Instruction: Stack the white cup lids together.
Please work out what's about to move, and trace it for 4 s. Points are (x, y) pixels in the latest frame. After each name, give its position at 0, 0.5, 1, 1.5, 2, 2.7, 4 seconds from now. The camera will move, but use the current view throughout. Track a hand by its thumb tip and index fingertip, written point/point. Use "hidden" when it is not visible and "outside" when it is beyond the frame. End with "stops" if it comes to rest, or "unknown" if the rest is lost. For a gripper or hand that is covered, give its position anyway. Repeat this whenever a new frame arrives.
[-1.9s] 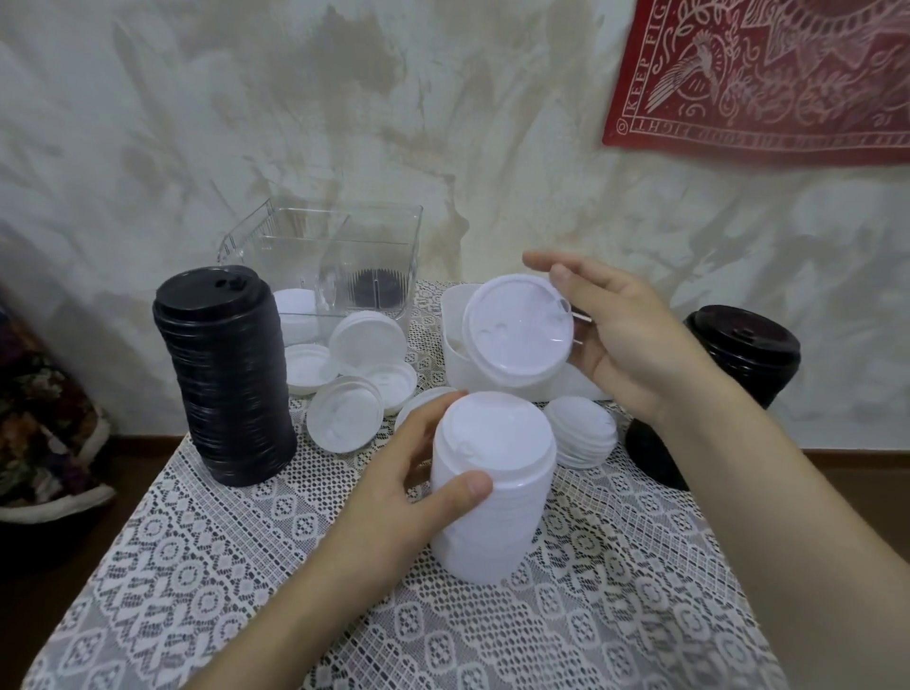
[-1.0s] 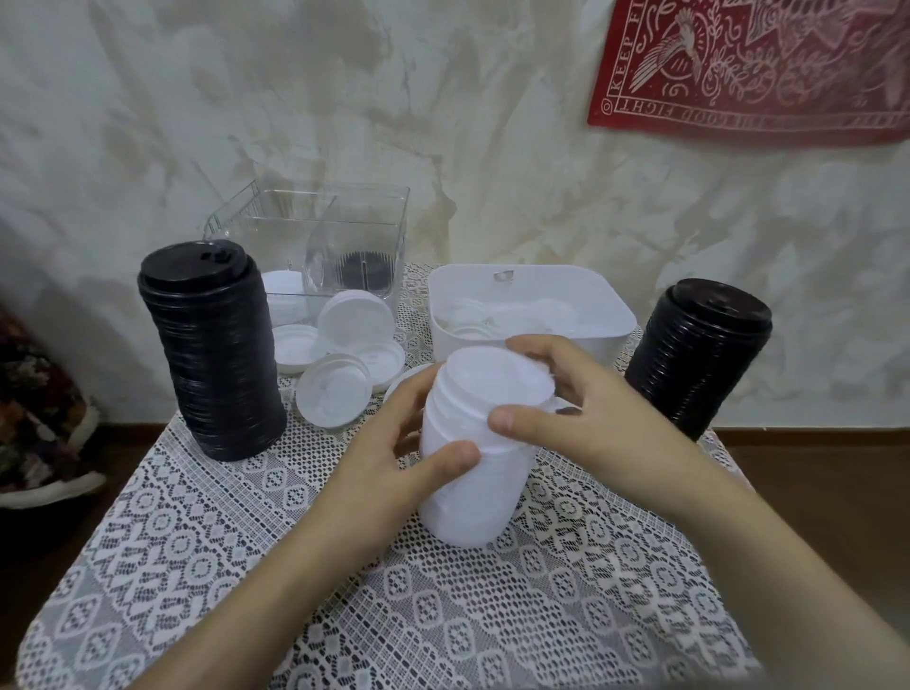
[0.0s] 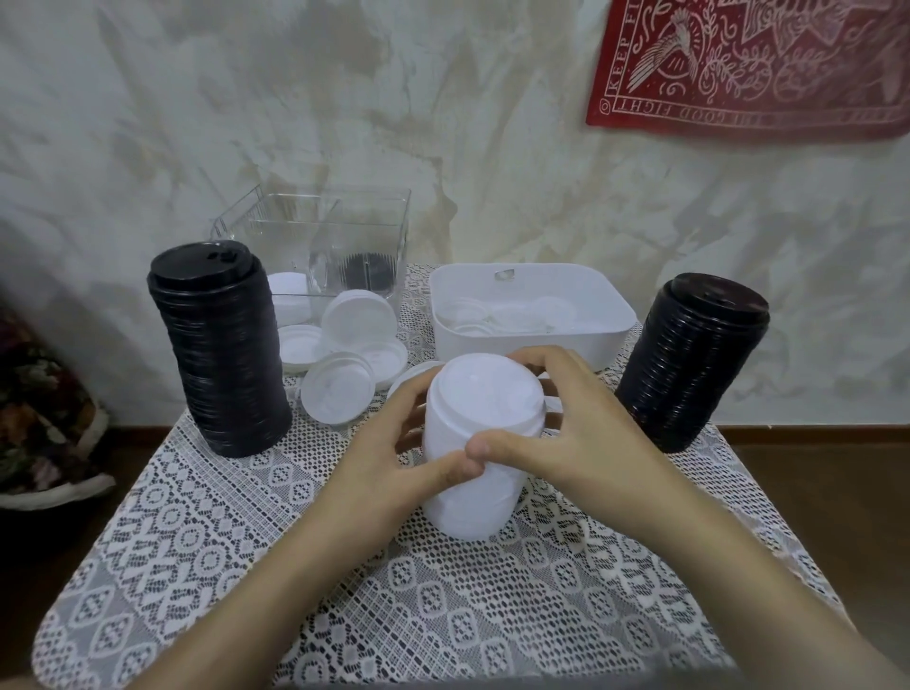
large white cup lid: hidden hidden hidden hidden hidden (511, 311) (471, 323)
left hand: (485, 468)/(467, 370) (491, 481)/(446, 347) (461, 435)/(445, 342) (474, 432)/(462, 352) stops
right hand: (477, 456)/(497, 366) (480, 460)/(497, 361) (496, 442)/(498, 370) (518, 313)/(508, 305) (550, 330)/(563, 330) (517, 299)/(519, 311) (492, 346)/(485, 327)

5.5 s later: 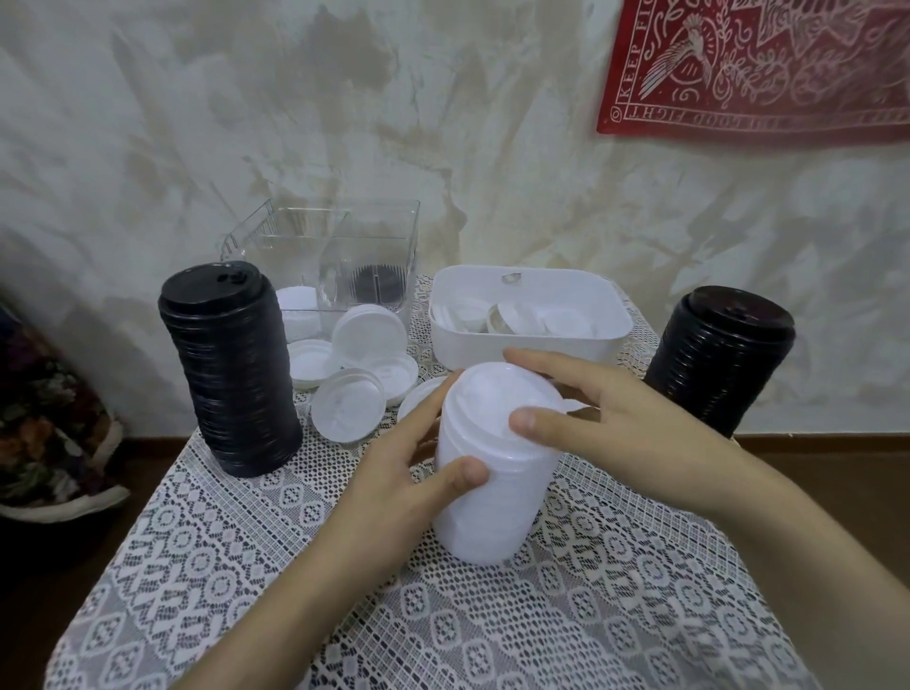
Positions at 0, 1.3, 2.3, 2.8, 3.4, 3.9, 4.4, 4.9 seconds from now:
tall stack of white cup lids: (495, 472) (499, 472) (489, 473) (489, 474) (492, 473) (488, 472) (489, 474) (472, 478)
large white cup lid: (505, 405) (509, 412) (493, 420) (492, 423) (499, 421) (491, 418) (492, 420) (474, 423)
short stack of small white lids: hidden hidden (424, 454) (430, 376) (411, 439) stops
left hand: (502, 467)/(483, 376) (497, 512)/(485, 400) (421, 447)/(443, 423) (403, 401)/(407, 403) (399, 390)/(418, 396) (443, 430)/(472, 450) (445, 441)/(469, 446) (424, 451)/(453, 456)
right hand: (507, 427)/(496, 354) (539, 391)/(508, 378) (530, 420)/(501, 389) (529, 426)/(500, 391) (541, 397)/(500, 389) (538, 419)/(501, 421) (539, 421)/(497, 440) (518, 428)/(491, 443)

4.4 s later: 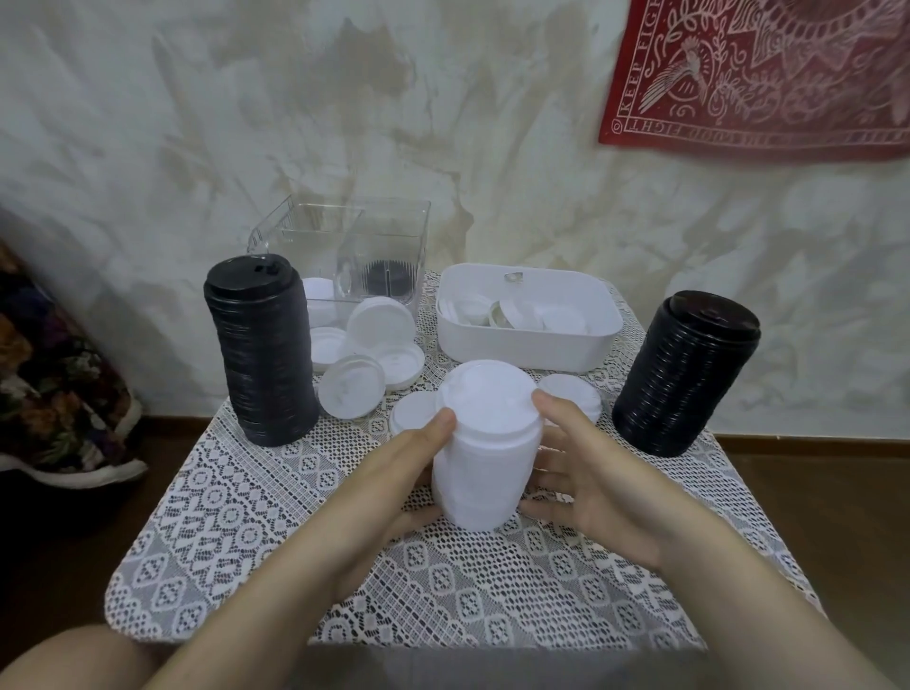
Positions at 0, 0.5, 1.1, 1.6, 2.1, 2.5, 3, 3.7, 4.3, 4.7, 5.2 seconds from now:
tall stack of white cup lids: (485, 448) (470, 451) (227, 462) (212, 463) stops
large white cup lid: (489, 400) (473, 401) (208, 403) (188, 407) (198, 419) stops
short stack of small white lids: (417, 415) (417, 415) (417, 415) (417, 415) (417, 415) (425, 420) (439, 436) (469, 465) stops
few nested large white lids: (380, 327) (380, 327) (380, 327) (380, 327) (380, 327) (380, 327) (380, 327) (400, 330) (415, 348) (461, 408) (445, 352)
translucent white cup lid: (351, 387) (351, 387) (351, 387) (351, 387) (351, 387) (351, 387) (351, 387) (351, 387) (400, 427) (397, 437) (397, 437)
left hand: (448, 413)/(468, 422) (430, 420)/(454, 429) (132, 423)/(212, 421) (92, 428)/(188, 434) (333, 572)/(335, 546) (456, 451)/(435, 386) (424, 465)/(433, 443) (431, 451)/(418, 417) (422, 417)/(412, 421) (444, 434)/(423, 397) (435, 400)/(395, 350)
right hand: (528, 401)/(493, 419) (510, 405)/(487, 422) (244, 403)/(255, 424) (218, 396)/(250, 418) (383, 482)/(375, 434) (516, 463)/(517, 410) (463, 374)/(451, 352) (425, 346)/(408, 344) (424, 368)/(431, 330) (464, 452)/(475, 412) (454, 400)/(463, 341)

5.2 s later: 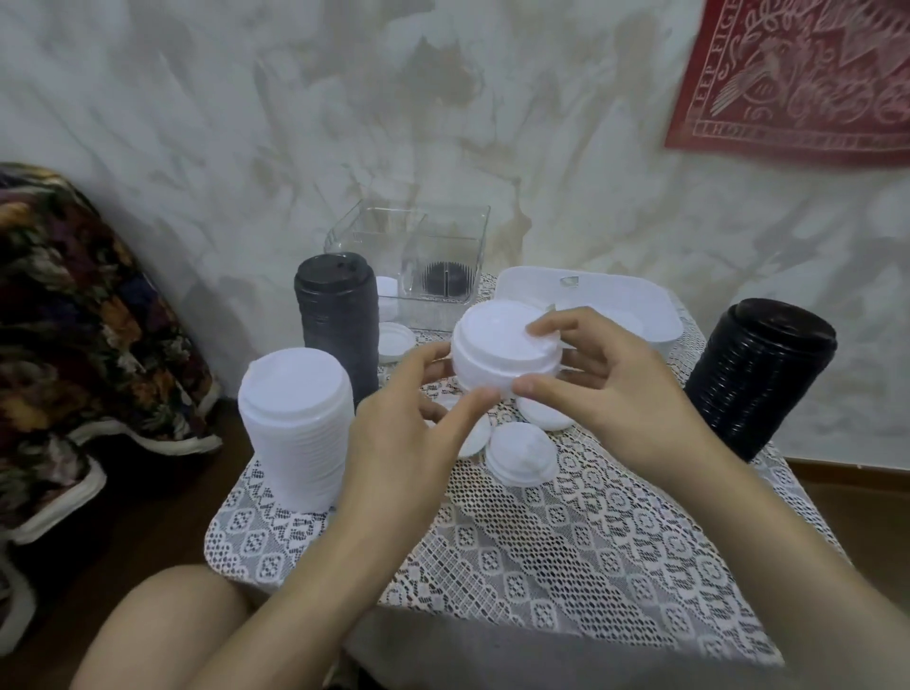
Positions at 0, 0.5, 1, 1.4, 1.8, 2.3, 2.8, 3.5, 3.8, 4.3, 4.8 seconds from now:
few nested large white lids: (506, 346) (334, 325) (293, 362) (299, 360) (307, 347) (301, 366) stops
left hand: (496, 388)/(460, 341) (303, 363)/(281, 303) (257, 404)/(253, 339) (283, 457)/(234, 334) (275, 412)/(252, 337) (289, 424)/(263, 339) (279, 429)/(268, 361) (284, 434)/(245, 339) (276, 429)/(238, 341) (278, 417)/(239, 336) (272, 412)/(256, 345)
right hand: (514, 390)/(525, 335) (336, 368)/(347, 289) (276, 398)/(297, 326) (287, 396)/(303, 330) (295, 384)/(311, 324) (292, 407)/(303, 339) (288, 411)/(298, 344) (288, 416)/(295, 346) (282, 413)/(293, 335) (271, 399)/(294, 332) (273, 401)/(283, 341)

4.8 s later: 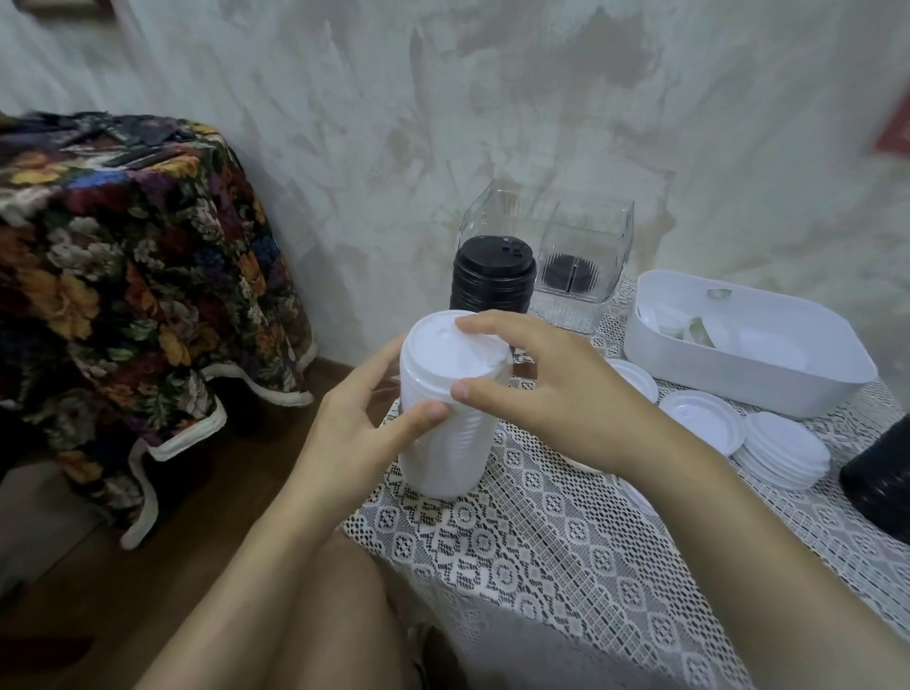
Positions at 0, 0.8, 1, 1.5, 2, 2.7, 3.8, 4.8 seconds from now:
left hand: (454, 399)/(434, 325) (472, 437)/(420, 321) (467, 442)/(428, 325) (472, 439)/(421, 317) (460, 438)/(422, 329) (418, 394)/(397, 319) (676, 484)/(655, 418) (652, 487)/(640, 450)
right hand: (455, 388)/(452, 323) (443, 404)/(464, 331) (443, 405)/(467, 334) (439, 411)/(456, 343) (432, 406)/(446, 333) (457, 407)/(473, 315) (724, 455)/(711, 420) (548, 351)/(548, 352)

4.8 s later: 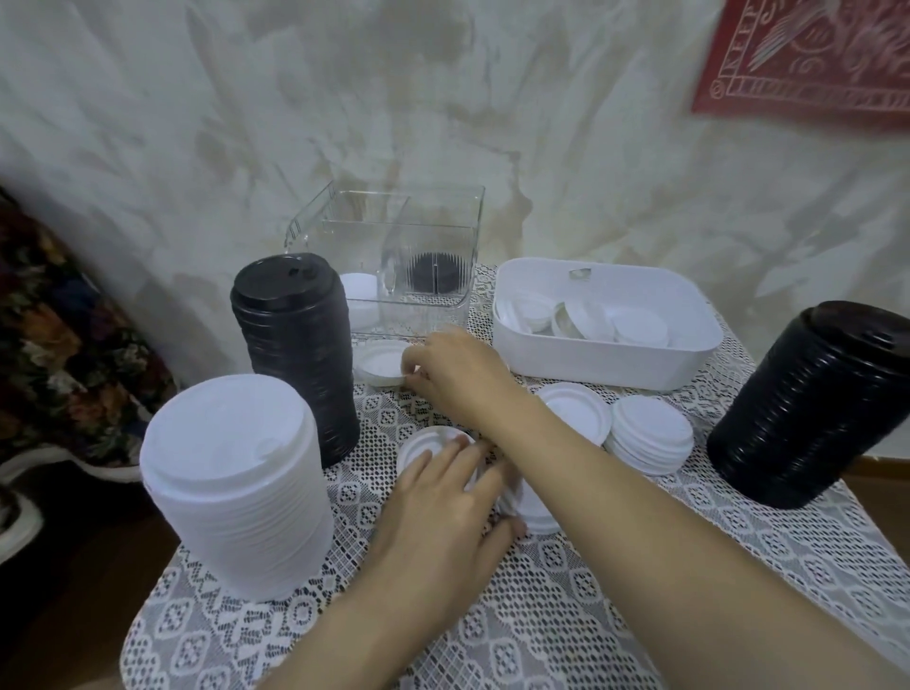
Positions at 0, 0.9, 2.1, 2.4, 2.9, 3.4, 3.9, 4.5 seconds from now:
short stack of small white lids: (535, 501) (535, 501) (564, 553) (557, 563) (547, 560) (561, 572) (559, 566) (555, 568)
small white cup lid: (384, 361) (552, 372) (497, 479) stops
few nested small white lids: (574, 413) (574, 413) (574, 413) (588, 448) (572, 462) (569, 459) (574, 456) (564, 459)
translucent white cup lid: (432, 454) (433, 460) (414, 470) stops
left hand: (520, 515)/(511, 468) (552, 535)/(529, 456) (611, 607)/(556, 468) (599, 609)/(552, 467) (573, 612)/(539, 463) (573, 634)/(559, 490) (574, 626)/(552, 483) (571, 630)/(549, 485)
right hand: (406, 370)/(409, 370) (585, 398)/(571, 405) (609, 476)/(603, 476) (606, 487)/(607, 484) (625, 464)/(617, 456) (571, 495)/(585, 403) (580, 475)/(593, 404) (561, 494)/(583, 406)

